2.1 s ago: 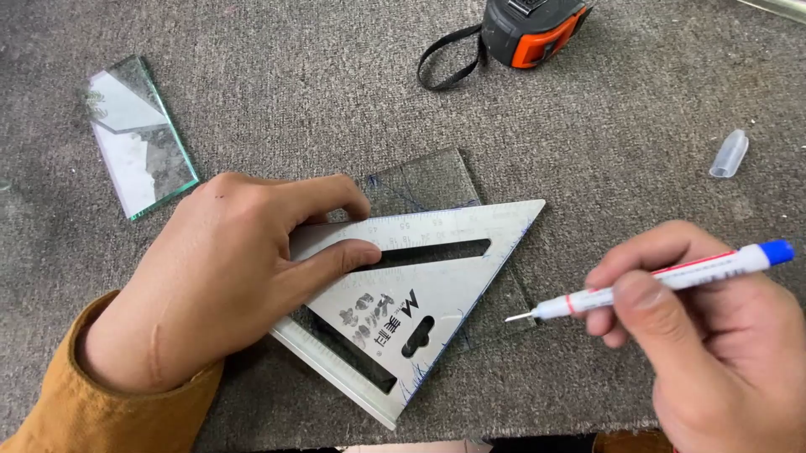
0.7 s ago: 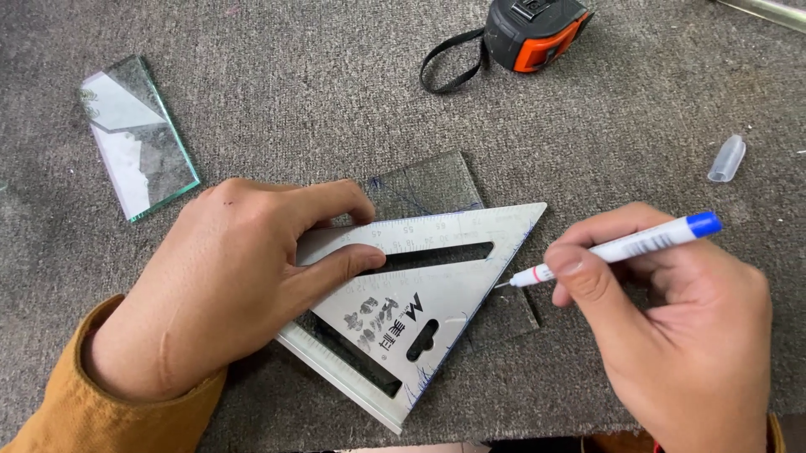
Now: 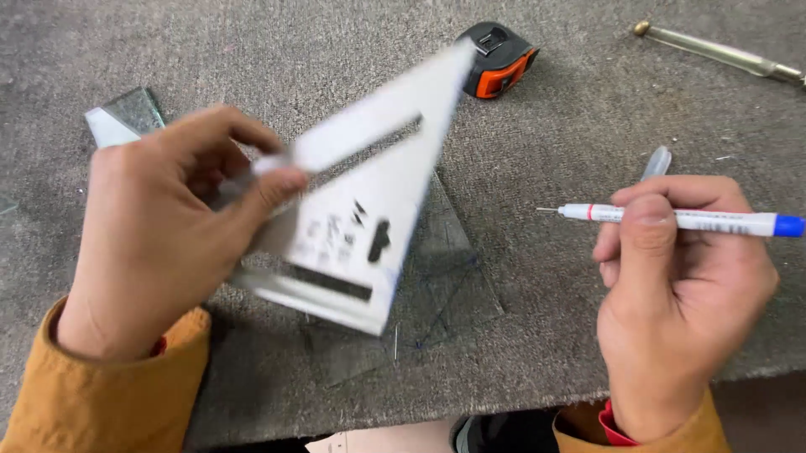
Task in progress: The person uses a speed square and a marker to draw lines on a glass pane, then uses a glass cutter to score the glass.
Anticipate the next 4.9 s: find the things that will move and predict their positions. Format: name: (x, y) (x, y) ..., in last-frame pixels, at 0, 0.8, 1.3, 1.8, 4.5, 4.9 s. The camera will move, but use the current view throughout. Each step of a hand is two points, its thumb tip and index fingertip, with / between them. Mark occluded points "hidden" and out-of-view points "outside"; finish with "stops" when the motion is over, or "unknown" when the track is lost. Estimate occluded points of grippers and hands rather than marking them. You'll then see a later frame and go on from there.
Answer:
silver speed square: (346, 208) (321, 73) (313, 88) stops
white marker with blue end: (678, 219) hidden hidden hidden (595, 390) (600, 283)
clear marker cap: (656, 164) (656, 164) (616, 326) outside (526, 351) (542, 219)
square glass pane with blue lines: (405, 283) (405, 283) (405, 283) (405, 283) (405, 283) (379, 259)
left hand: (302, 183)/(283, 165) (292, 75)/(278, 48) (651, 202)/(643, 173) outside outside (360, 388)/(301, 188)

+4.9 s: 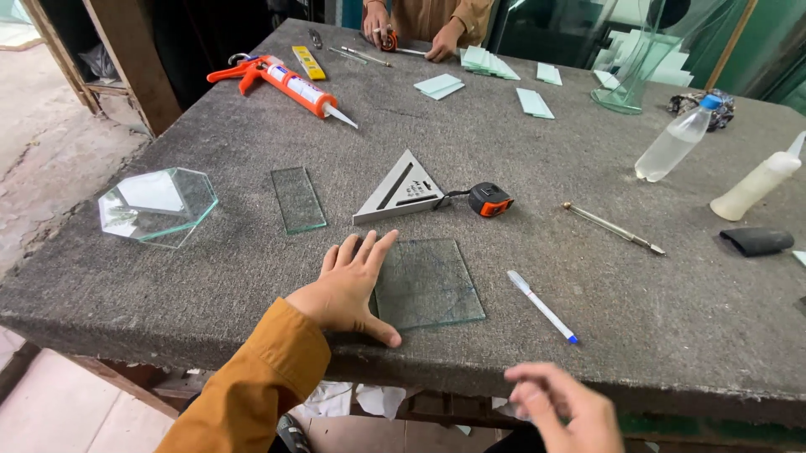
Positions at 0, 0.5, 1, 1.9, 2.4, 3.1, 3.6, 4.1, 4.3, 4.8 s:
square glass pane with blue lines: (424, 282) (418, 307) (374, 320) (355, 214) (411, 242) (401, 254) stops
left hand: (400, 353)/(396, 232) (397, 389)/(377, 295) (385, 400)/(332, 338) (337, 281)/(326, 217) (343, 309)/(377, 242) (370, 282)/(326, 221) (366, 281)/(358, 277) stops
right hand: (521, 391)/(508, 376) (449, 395)/(431, 378) (387, 390)/(378, 368) (464, 280)/(455, 263) (454, 287)/(453, 255) (461, 287)/(454, 281) stops

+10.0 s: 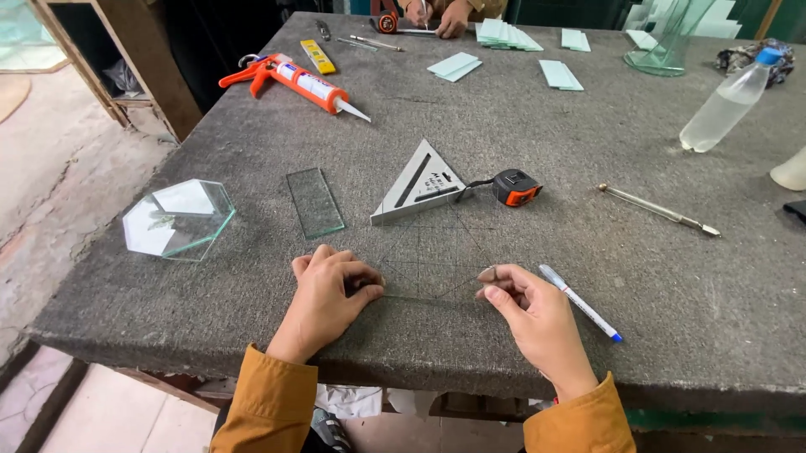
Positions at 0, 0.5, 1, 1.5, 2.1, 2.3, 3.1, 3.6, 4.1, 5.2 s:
square glass pane with blue lines: (432, 255) (432, 255) (432, 254) (432, 253) (431, 252) (432, 253) (428, 255) (433, 261) (439, 282) (439, 282)
left hand: (385, 288)/(381, 289) (385, 288)/(381, 290) (383, 290)/(379, 287) (381, 288)/(379, 285) (382, 288)/(379, 284) (382, 289)/(379, 285) (384, 295)/(379, 290) (385, 300)/(378, 300) (384, 291)/(367, 303) (373, 283)/(368, 293)
right hand: (489, 288)/(479, 283) (489, 289)/(479, 281) (489, 285)/(480, 279) (489, 283)/(481, 278) (489, 281)/(481, 277) (489, 281)/(482, 277) (488, 290)/(478, 282) (491, 289)/(478, 282) (522, 289)/(508, 296) (525, 282)/(507, 288)

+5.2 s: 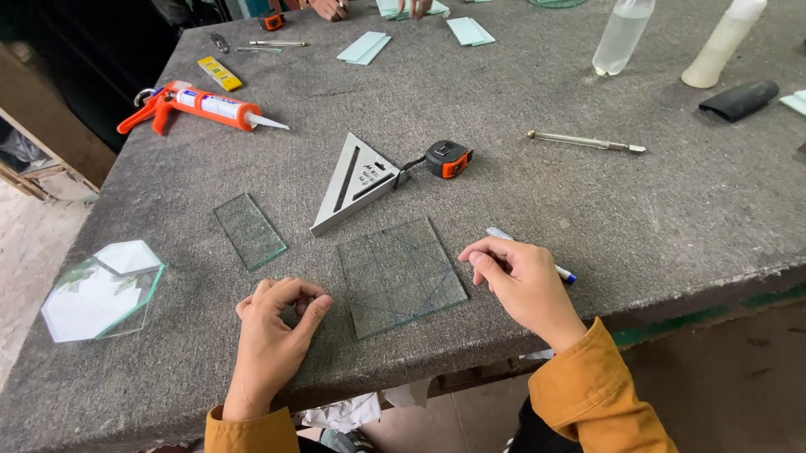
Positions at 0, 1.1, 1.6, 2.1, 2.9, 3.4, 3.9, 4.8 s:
silver speed square: (355, 181) (355, 181) (355, 181) (355, 181) (355, 181) (363, 176) (306, 286) (327, 184)
white marker with blue end: (558, 269) (558, 269) (558, 269) (503, 275) (614, 210) (619, 208) (621, 209) (614, 211)
clear marker cap: (497, 234) (497, 234) (497, 234) (494, 247) (582, 193) (585, 191) (588, 193) (586, 199)
left hand: (329, 300)/(327, 311) (327, 301)/(324, 310) (327, 300)/(324, 313) (327, 300)/(323, 304) (356, 235)/(353, 223) (356, 201)/(349, 198) (299, 353)/(290, 358) (314, 237)/(312, 248)
right hand: (475, 255)/(460, 266) (474, 255)/(461, 265) (474, 256)/(460, 266) (520, 271)/(515, 257) (610, 207)/(605, 200) (612, 205)/(609, 199) (617, 205)/(614, 202) (616, 216)/(611, 204)

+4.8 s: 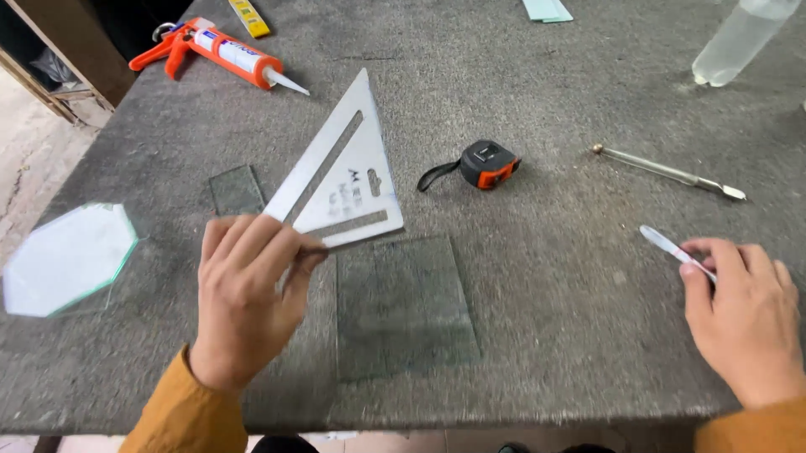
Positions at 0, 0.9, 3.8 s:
silver speed square: (343, 182) (374, 384) hidden
white marker with blue end: (695, 264) (771, 183) hidden
clear marker cap: (657, 239) (722, 157) hidden
left hand: (317, 246)/(312, 261) outside outside
right hand: (694, 270)/(690, 252) (467, 435)/(441, 381) outside

